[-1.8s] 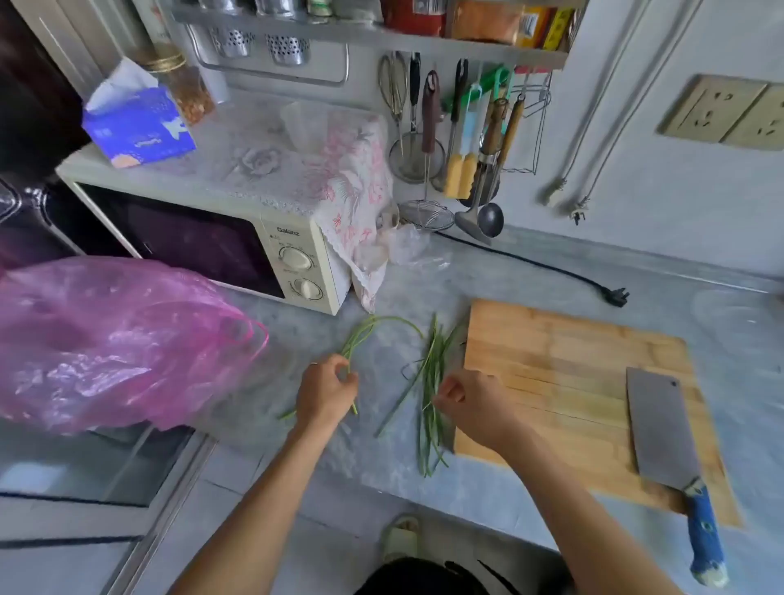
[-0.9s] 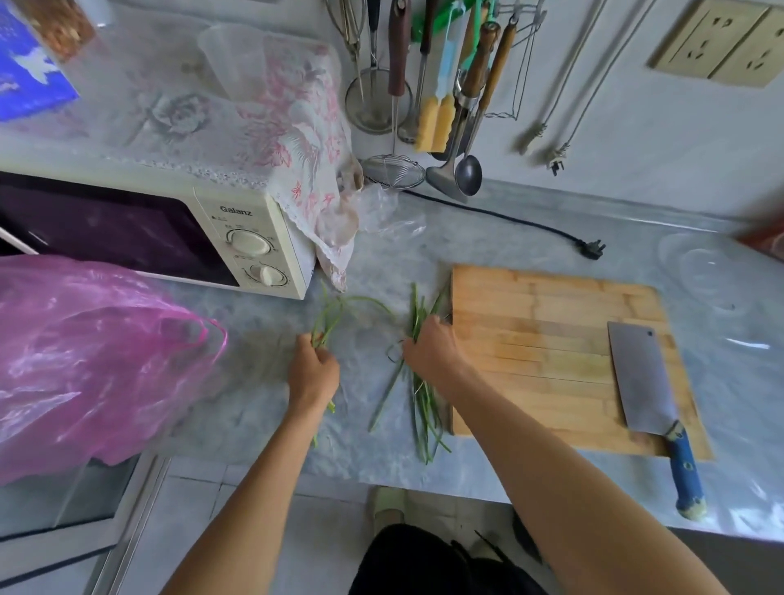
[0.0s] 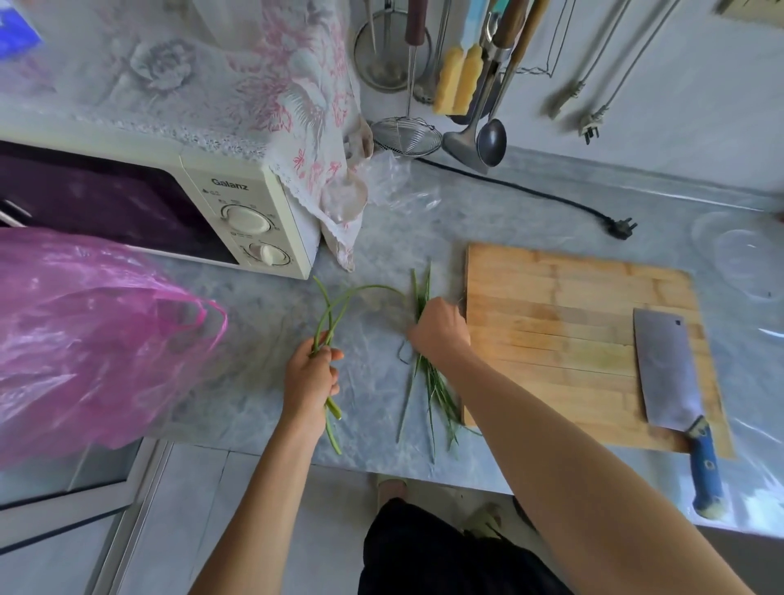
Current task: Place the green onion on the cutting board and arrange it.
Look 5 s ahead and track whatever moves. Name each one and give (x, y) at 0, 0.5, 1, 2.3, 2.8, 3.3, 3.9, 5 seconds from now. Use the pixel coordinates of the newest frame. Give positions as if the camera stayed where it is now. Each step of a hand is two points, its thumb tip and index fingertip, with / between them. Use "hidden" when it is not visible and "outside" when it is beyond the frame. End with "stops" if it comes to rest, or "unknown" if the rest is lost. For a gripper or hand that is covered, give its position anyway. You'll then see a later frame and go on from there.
thick curved green stalks: (325, 343) (331, 353) (420, 342) (458, 291) stops
bunch of thin green onions: (428, 364) (414, 359) (567, 386) (581, 363) (581, 363) (581, 363) (581, 363) (596, 370)
left hand: (324, 354)/(333, 338) (334, 361)/(343, 346) (445, 357)/(457, 345) (599, 372)/(597, 368) (605, 323)/(598, 327) (601, 295)/(600, 292) (641, 286)/(631, 283) (654, 322)/(659, 316)
right hand: (424, 331)/(428, 326) (415, 330)/(416, 332) (571, 333)/(577, 346) (707, 406)/(697, 397) (707, 389)/(699, 380) (640, 296)/(638, 308) (656, 304)/(659, 305) (674, 315)/(671, 323)

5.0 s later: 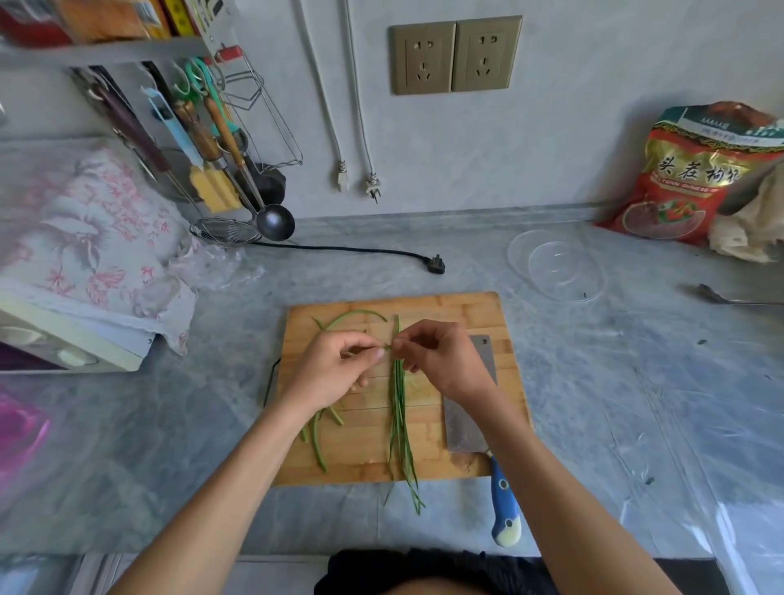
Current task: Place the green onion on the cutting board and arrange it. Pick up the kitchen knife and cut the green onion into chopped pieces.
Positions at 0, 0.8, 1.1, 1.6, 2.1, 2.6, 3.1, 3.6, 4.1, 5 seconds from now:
bunch of thin green onions: (398, 405) (398, 399) (378, 400) (403, 411) (362, 386) (346, 357) (319, 350) (323, 372) (332, 377) (344, 404)
cleaver with blue handle: (466, 417) (466, 417) (466, 417) (466, 417) (466, 417) (466, 417) (466, 417) (466, 417) (466, 417) (483, 363)
left hand: (380, 352)/(385, 345) (357, 334)/(361, 333) (394, 332)/(396, 328) (371, 347)/(373, 342) (355, 329)/(359, 326) (324, 329)/(329, 326) (268, 309)/(274, 306) (408, 366)/(413, 365) (413, 380)/(415, 372) (423, 383)/(427, 369)
right hand: (398, 341)/(398, 349) (400, 318)/(399, 329) (401, 338)/(399, 343) (426, 347)/(412, 332) (425, 349)/(418, 349) (417, 333)/(411, 330) (379, 350)/(375, 353) (461, 378)/(456, 371) (485, 396)/(486, 389) (509, 417)/(513, 418)

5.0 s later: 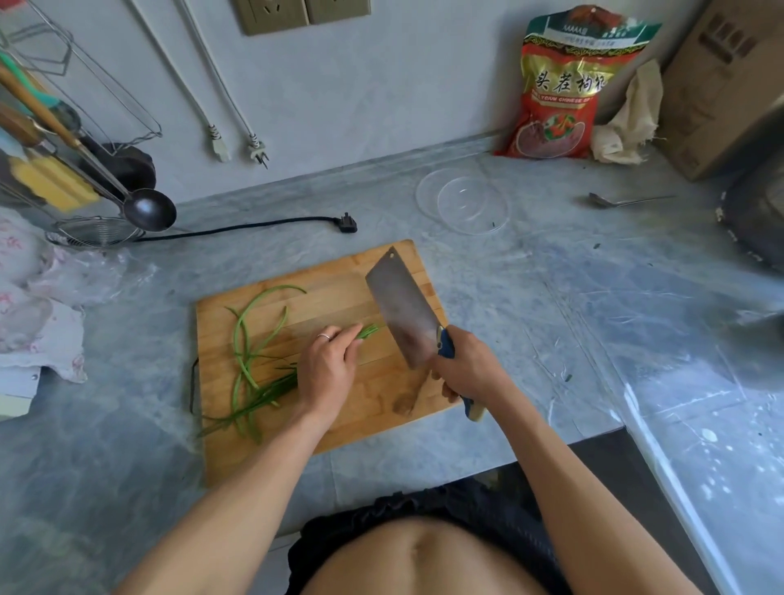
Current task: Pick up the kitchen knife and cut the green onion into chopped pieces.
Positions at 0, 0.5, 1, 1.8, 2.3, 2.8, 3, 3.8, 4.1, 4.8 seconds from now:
bunch of thin green onions: (284, 385) (304, 385) stops
cleaver with blue handle: (404, 309) (408, 305) (407, 304) (402, 295) (398, 297) (392, 308) (391, 307) (377, 291) (382, 295) (397, 307)
left hand: (355, 343)/(356, 329) (372, 334)/(374, 329) (374, 342)/(373, 332) (364, 345)/(374, 331) (364, 348)/(376, 330) (364, 352)/(377, 330) (366, 351)/(380, 328) (373, 350)/(382, 328) (370, 351)/(381, 327) (364, 348)/(376, 331)
right hand: (439, 355)/(442, 355) (427, 342)/(431, 353) (431, 340)/(435, 353) (428, 342)/(435, 357) (424, 336)/(414, 329) (420, 343)/(411, 352) (417, 341)/(415, 360) (407, 339)/(409, 351) (412, 341)/(416, 361) (424, 343)/(435, 372)

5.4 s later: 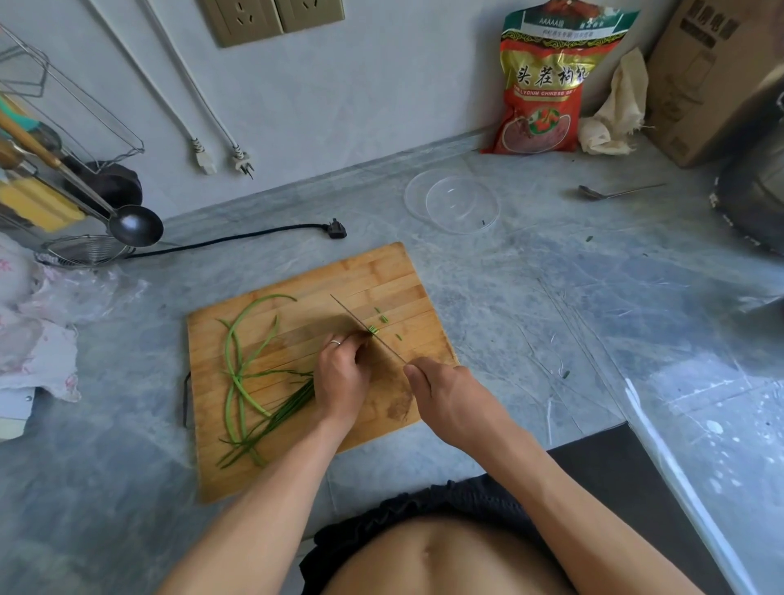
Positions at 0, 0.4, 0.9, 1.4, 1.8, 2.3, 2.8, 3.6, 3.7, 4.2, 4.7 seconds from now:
cleaver with blue handle: (370, 330) (370, 326) (358, 327) (376, 319) (373, 320) (363, 336) (355, 339) (352, 336) (348, 335) (362, 341) (379, 316)
left hand: (355, 357)/(368, 340) (355, 352)/(367, 339) (353, 354)/(363, 346) (361, 341)/(360, 333) (351, 353)/(359, 341) (347, 352)/(360, 340) (346, 357)/(357, 340) (345, 357)/(358, 339) (345, 359)/(358, 340) (345, 365)/(357, 344) (351, 363)/(359, 346)
right hand: (409, 363)/(415, 388) (407, 357)/(419, 387) (394, 361)/(403, 385) (405, 346)/(415, 380) (403, 347)/(416, 381) (402, 372)/(417, 406) (392, 378)/(403, 413) (384, 373)/(394, 407) (380, 374)/(389, 405) (399, 381)/(407, 411) (412, 352)/(424, 388)

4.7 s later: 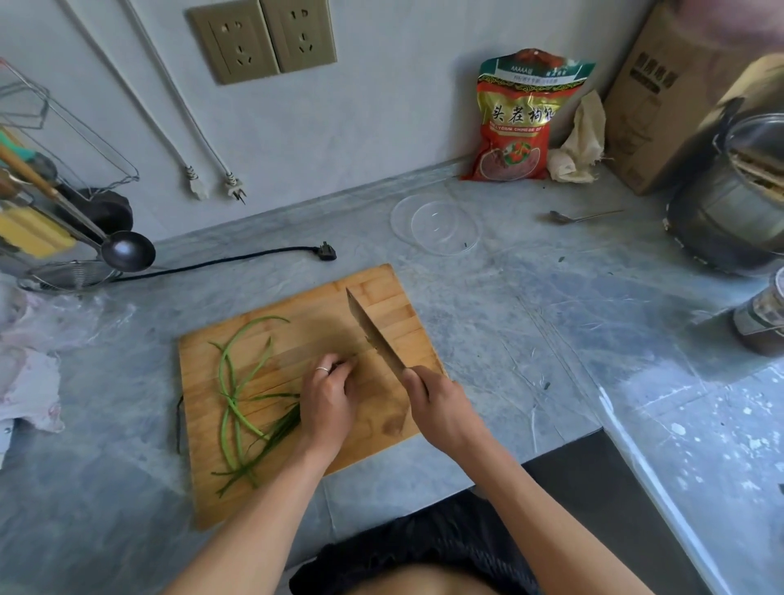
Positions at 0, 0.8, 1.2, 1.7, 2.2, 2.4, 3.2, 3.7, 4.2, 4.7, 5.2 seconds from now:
cleaver with blue handle: (375, 335) (353, 356) (348, 363) (346, 357) (340, 356) (357, 347) (347, 374) (344, 369) (336, 369) (357, 347) (349, 364)
left hand: (345, 380)/(352, 363) (338, 370)/(345, 365) (338, 376)/(347, 360) (338, 371)/(346, 362) (334, 376)/(346, 368) (337, 375)/(343, 373) (335, 371)/(341, 368) (335, 375)/(342, 367) (333, 379)/(341, 376) (336, 375)/(338, 372) (337, 371)/(343, 367)
right hand: (407, 368)/(419, 402) (388, 391)/(401, 427) (383, 402)/(399, 434) (378, 394)/(389, 423) (368, 392)/(379, 419) (382, 383)/(391, 411) (381, 408)/(396, 440) (374, 409)/(387, 435) (365, 406)/(379, 427) (386, 379)/(396, 412) (384, 402)/(399, 435)

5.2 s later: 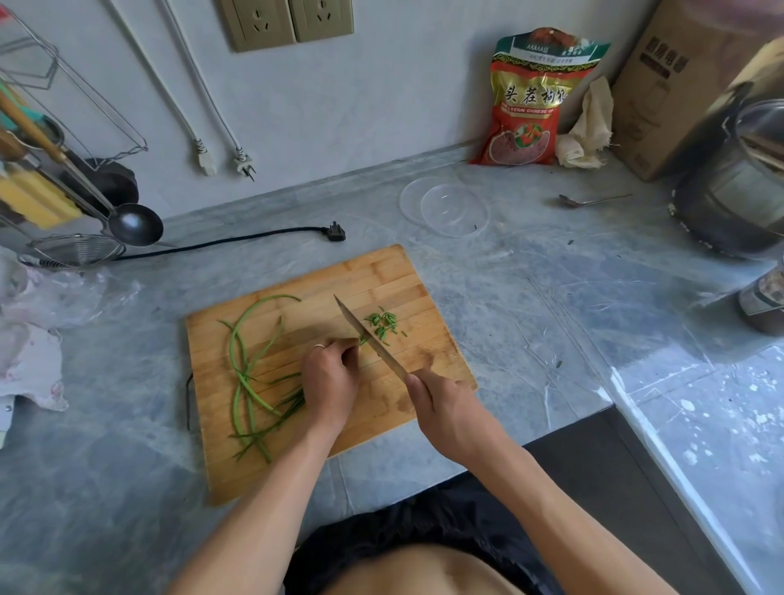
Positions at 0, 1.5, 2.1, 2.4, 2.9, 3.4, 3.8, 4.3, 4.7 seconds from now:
right hand: (408, 374)/(422, 407) (399, 382)/(410, 407) (395, 363)/(404, 392) (411, 357)/(424, 390) (409, 375)/(425, 407) (403, 383)/(418, 409) (401, 385)/(416, 412) (398, 389)/(411, 409) (399, 357)/(407, 383)

